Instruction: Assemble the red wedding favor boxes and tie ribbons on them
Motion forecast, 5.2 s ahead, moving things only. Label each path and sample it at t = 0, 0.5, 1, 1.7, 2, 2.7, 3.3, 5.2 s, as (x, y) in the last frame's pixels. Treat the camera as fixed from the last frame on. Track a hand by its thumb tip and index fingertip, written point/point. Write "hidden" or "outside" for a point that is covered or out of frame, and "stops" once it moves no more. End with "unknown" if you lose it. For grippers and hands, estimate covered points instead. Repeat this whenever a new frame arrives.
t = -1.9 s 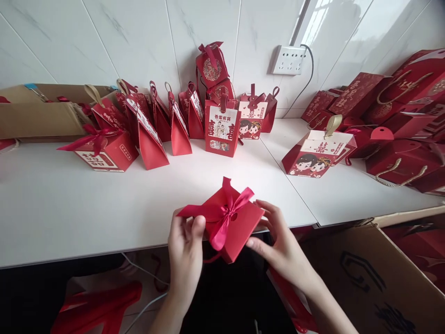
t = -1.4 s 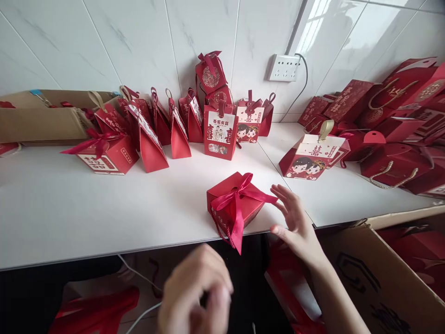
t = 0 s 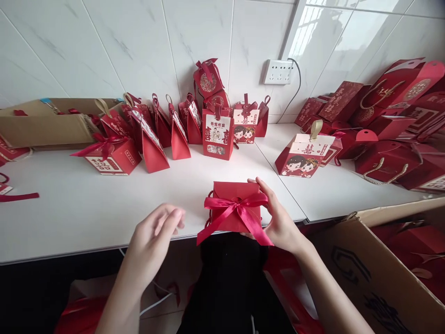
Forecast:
red favor box with satin bow and cord handle: (236, 208) (232, 210) (248, 231) (263, 244) (283, 252) outside hidden outside
left hand: (185, 213)/(187, 224) (232, 231)/(236, 232) unknown
right hand: (241, 231)/(257, 177) (237, 238)/(256, 183) (250, 256)/(286, 193) (265, 273)/(313, 205) (284, 282)/(342, 215) outside unknown

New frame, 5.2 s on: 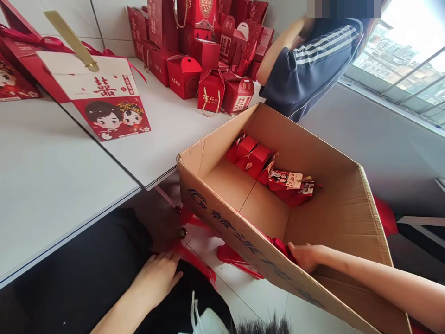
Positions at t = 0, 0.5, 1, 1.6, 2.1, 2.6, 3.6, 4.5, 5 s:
left hand: (177, 271)/(181, 260) (176, 273)/(185, 257) (42, 276)/(78, 233) unknown

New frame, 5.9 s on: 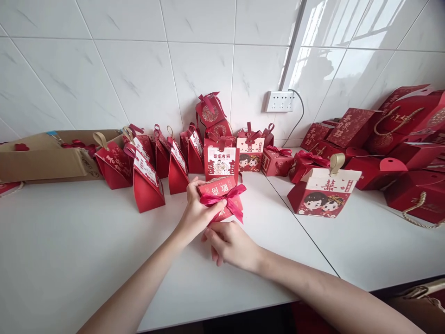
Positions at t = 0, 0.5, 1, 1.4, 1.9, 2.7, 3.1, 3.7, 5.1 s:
red double-happiness favor box with ribbon bow: (221, 199) (223, 200) (219, 201) (222, 203) (219, 202) (211, 196) (211, 197) (219, 201) (222, 193)
left hand: (225, 200)/(206, 186) (224, 200)/(203, 186) (219, 197)/(201, 184) (225, 205)/(206, 186) (224, 203)/(204, 184) (213, 194)/(196, 182) (213, 194)/(195, 182) (222, 201)/(204, 181) (210, 187)/(206, 194)
right hand: (205, 234)/(208, 250) (206, 230)/(213, 249) (210, 233)/(212, 251) (209, 243)/(214, 262) (210, 251)/(219, 271) (225, 214)/(233, 225) (237, 218)/(245, 224) (232, 192)/(239, 203) (237, 185)/(241, 192)

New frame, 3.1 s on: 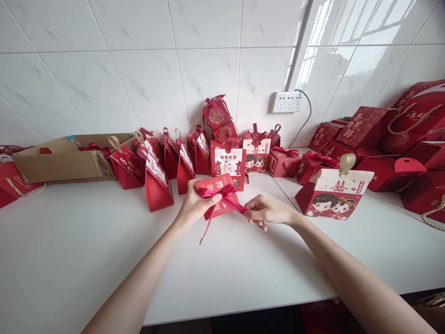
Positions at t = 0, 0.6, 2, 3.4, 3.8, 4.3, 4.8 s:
red double-happiness favor box with ribbon bow: (218, 197) (226, 201) (230, 193) (229, 195) (227, 192) (225, 194) (228, 198)
left hand: (220, 194)/(203, 183) (230, 201)/(211, 182) (218, 187)/(214, 194) (217, 190)/(209, 189) (223, 191)/(211, 176) (229, 201)/(210, 183) (234, 199)/(212, 185)
right hand: (245, 218)/(252, 224) (239, 192)/(246, 203) (244, 185)/(248, 193) (247, 182)/(250, 191) (249, 184)/(250, 184) (226, 220)/(219, 219) (224, 227)/(218, 228)

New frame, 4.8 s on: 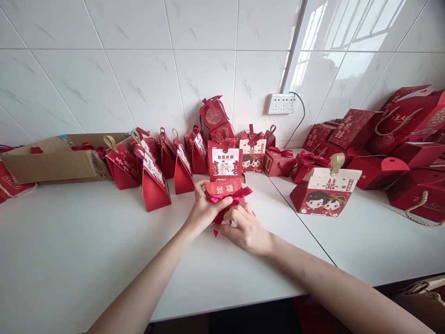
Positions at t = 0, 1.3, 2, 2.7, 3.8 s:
red double-happiness favor box with ribbon bow: (225, 197) (213, 193) (227, 197) stops
left hand: (231, 197)/(210, 184) (216, 191)/(197, 181) (231, 198)/(213, 183) (216, 189)/(209, 195) (210, 190)/(205, 199)
right hand: (222, 224)/(216, 226) (235, 200)/(244, 213) (239, 190)/(252, 206) (241, 187)/(248, 204) (246, 183)/(248, 194)

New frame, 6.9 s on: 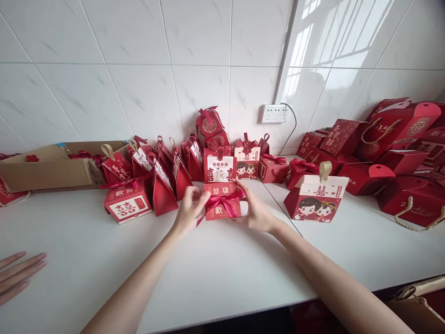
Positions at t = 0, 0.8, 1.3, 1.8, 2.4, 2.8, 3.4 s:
red double-happiness favor box with ribbon bow: (222, 200) (214, 197) (215, 200) (218, 205) stops
left hand: (209, 192)/(201, 196) (215, 200)/(200, 188) (217, 200)/(201, 191) (218, 204)/(202, 193) (220, 204)/(204, 194) (220, 203)/(205, 195) (223, 203)/(208, 194)
right hand: (231, 219)/(234, 179) (232, 213)/(237, 186) (211, 228)/(221, 238) (210, 237)/(215, 249) (210, 243)/(218, 254) (210, 242)/(216, 260) (206, 251)/(214, 270)

